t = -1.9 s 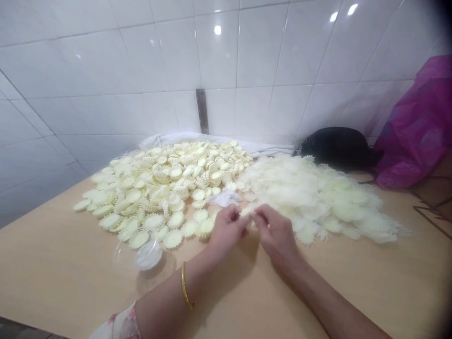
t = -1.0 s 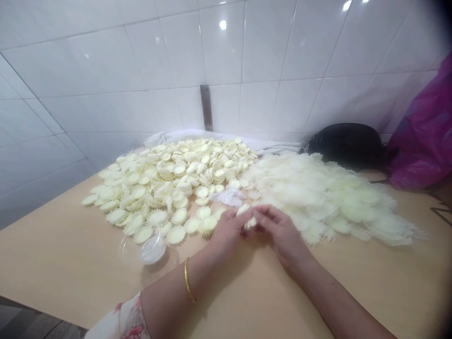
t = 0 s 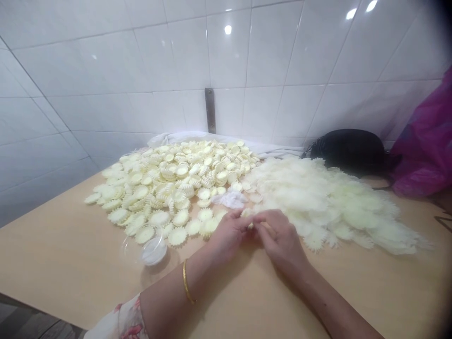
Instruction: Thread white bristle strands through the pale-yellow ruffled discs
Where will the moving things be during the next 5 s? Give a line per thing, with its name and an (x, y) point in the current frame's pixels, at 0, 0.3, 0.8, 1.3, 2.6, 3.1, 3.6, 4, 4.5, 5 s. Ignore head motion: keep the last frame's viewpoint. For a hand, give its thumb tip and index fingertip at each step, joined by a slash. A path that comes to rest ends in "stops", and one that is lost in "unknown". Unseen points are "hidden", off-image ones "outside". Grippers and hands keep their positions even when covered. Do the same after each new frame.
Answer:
stack of pale-yellow ruffled discs: (248, 218) (251, 220) (254, 224) (259, 224) (252, 235) (250, 236) (251, 239) (248, 238) (242, 233) (244, 235)
thin translucent ruffled disc: hidden hidden hidden (266, 212) (259, 226) (265, 217) (264, 218) (264, 225) (273, 214) hidden
left hand: (259, 218)/(252, 213) (254, 213)/(253, 214) (262, 214)/(262, 216) (259, 219)/(252, 216) (261, 218)/(254, 229) (264, 215)/(261, 227) (264, 225)/(257, 228) (263, 222)/(258, 215) (252, 214)/(246, 222) (256, 215)/(249, 226)
right hand: (262, 225)/(254, 227) (259, 220)/(259, 221) (258, 218)/(261, 228) (274, 205)/(278, 217) (261, 217)/(258, 220) (267, 211)/(275, 225) (266, 211)/(270, 226) (265, 217)/(272, 231) (274, 208)/(289, 226) (306, 186)/(303, 190)

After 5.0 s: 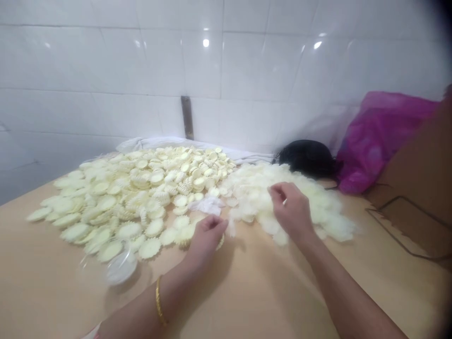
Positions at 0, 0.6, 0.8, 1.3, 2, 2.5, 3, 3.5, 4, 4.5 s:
stack of pale-yellow ruffled discs: (220, 241) (226, 239) (228, 238) (225, 238) (231, 232) (230, 233) (227, 233) (228, 233) (226, 239) (229, 232)
left hand: (231, 221)/(225, 231) (233, 227)/(230, 225) (233, 239)/(230, 219) (233, 225)/(228, 220) (235, 222)/(227, 233) (235, 221)/(234, 229) (238, 229)/(232, 226) (237, 223)/(233, 232) (229, 215)/(230, 236) (240, 226)/(235, 229)
right hand: (272, 190)/(270, 194) (274, 183)/(272, 180) (238, 212)/(236, 217) (227, 230)/(225, 228) (234, 215)/(233, 226) (230, 222)/(231, 226) (274, 190)/(275, 200) (240, 213)/(238, 220) (231, 222)/(233, 227) (263, 198)/(266, 204)

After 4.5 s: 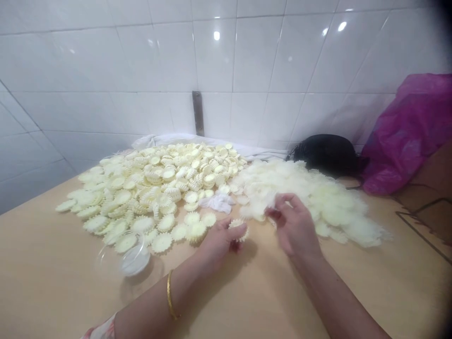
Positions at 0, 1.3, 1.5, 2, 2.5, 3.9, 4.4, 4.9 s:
stack of pale-yellow ruffled discs: (239, 231) (240, 225) (241, 225) (238, 228) (232, 226) (237, 223) stops
left hand: (251, 225)/(245, 227) (253, 230)/(249, 227) (249, 224)/(248, 225) (249, 230)/(240, 236) (249, 235)/(239, 235) (237, 221)/(234, 230) (237, 219)/(236, 221) (245, 225)/(238, 232)
right hand: (277, 196)/(279, 203) (252, 210)/(258, 225) (257, 204)/(262, 219) (291, 195)/(293, 193) (239, 227)/(241, 225) (256, 232)/(234, 215) (271, 203)/(268, 204) (249, 216)/(246, 220)

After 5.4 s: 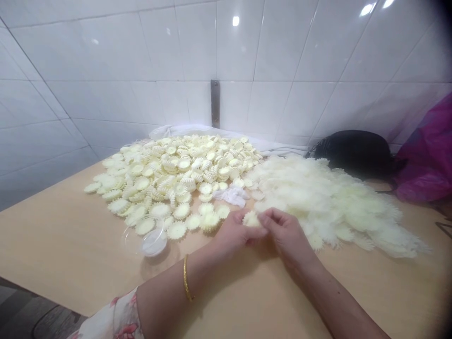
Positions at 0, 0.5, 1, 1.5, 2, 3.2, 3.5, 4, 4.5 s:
left hand: (271, 231)/(261, 228) (262, 220)/(257, 215) (248, 212)/(248, 212) (263, 218)/(255, 223) (265, 229)/(257, 227) (254, 216)/(248, 211) (259, 223)/(249, 211) (264, 231)/(257, 216) (262, 219)/(257, 225)
right hand: (258, 213)/(263, 227) (255, 216)/(255, 219) (299, 196)/(294, 202) (272, 206)/(269, 211) (258, 215)/(261, 227) (281, 200)/(283, 209) (317, 186)/(326, 189) (254, 217)/(259, 223) (270, 205)/(271, 222)

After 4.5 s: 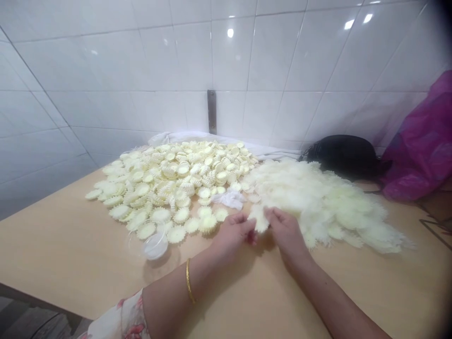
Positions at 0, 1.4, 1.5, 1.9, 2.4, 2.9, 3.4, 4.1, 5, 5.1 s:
stack of pale-yellow ruffled discs: (256, 220) (247, 219) (246, 221) (247, 227) (248, 226) (250, 228) (253, 242) (254, 272) stops
thin translucent ruffled disc: hidden hidden hidden hidden hidden (254, 219) (255, 215) (256, 220) (258, 221) (264, 223)
left hand: (258, 221)/(254, 227) (254, 213)/(250, 218) (253, 212)/(250, 216) (258, 210)/(257, 223) (255, 209)/(258, 225) (253, 212)/(253, 226) (261, 222)/(255, 223) (256, 222)/(249, 228) (256, 220)/(247, 224) (263, 219)/(254, 224)
right hand: (265, 208)/(266, 224) (273, 214)/(266, 208) (258, 221)/(252, 217) (259, 213)/(253, 222) (267, 207)/(257, 220) (259, 212)/(250, 215) (260, 212)/(261, 221) (255, 216)/(258, 227) (310, 193)/(306, 193) (315, 190)/(317, 188)

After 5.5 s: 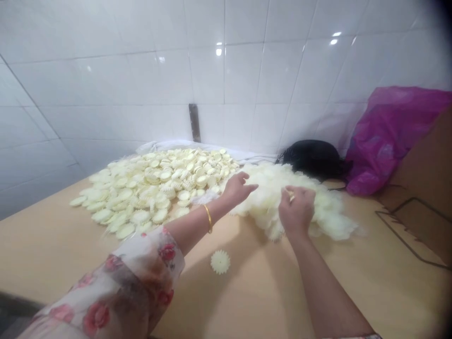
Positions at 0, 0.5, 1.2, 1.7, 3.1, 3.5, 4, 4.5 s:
stack of pale-yellow ruffled discs: (220, 262) (220, 261) (185, 213) (163, 280) (171, 272) (168, 284) (188, 285) (215, 222)
small crumpled white cloth: (205, 199) (205, 199) (205, 199) (202, 200) (232, 267) (197, 247) (222, 240) (214, 203)
left hand: (261, 184)/(254, 179) (218, 263)/(216, 264) (185, 214)/(179, 220) (158, 281)/(161, 293) (169, 273)/(178, 264) (165, 278)/(171, 287) (183, 279)/(189, 289) (216, 215)/(213, 228)
right hand: (286, 189)/(285, 188) (262, 197)/(259, 199) (204, 292)/(190, 286) (215, 202)/(206, 198) (256, 281)/(236, 274) (214, 251)/(204, 253) (242, 246)/(232, 252) (230, 198)/(225, 193)

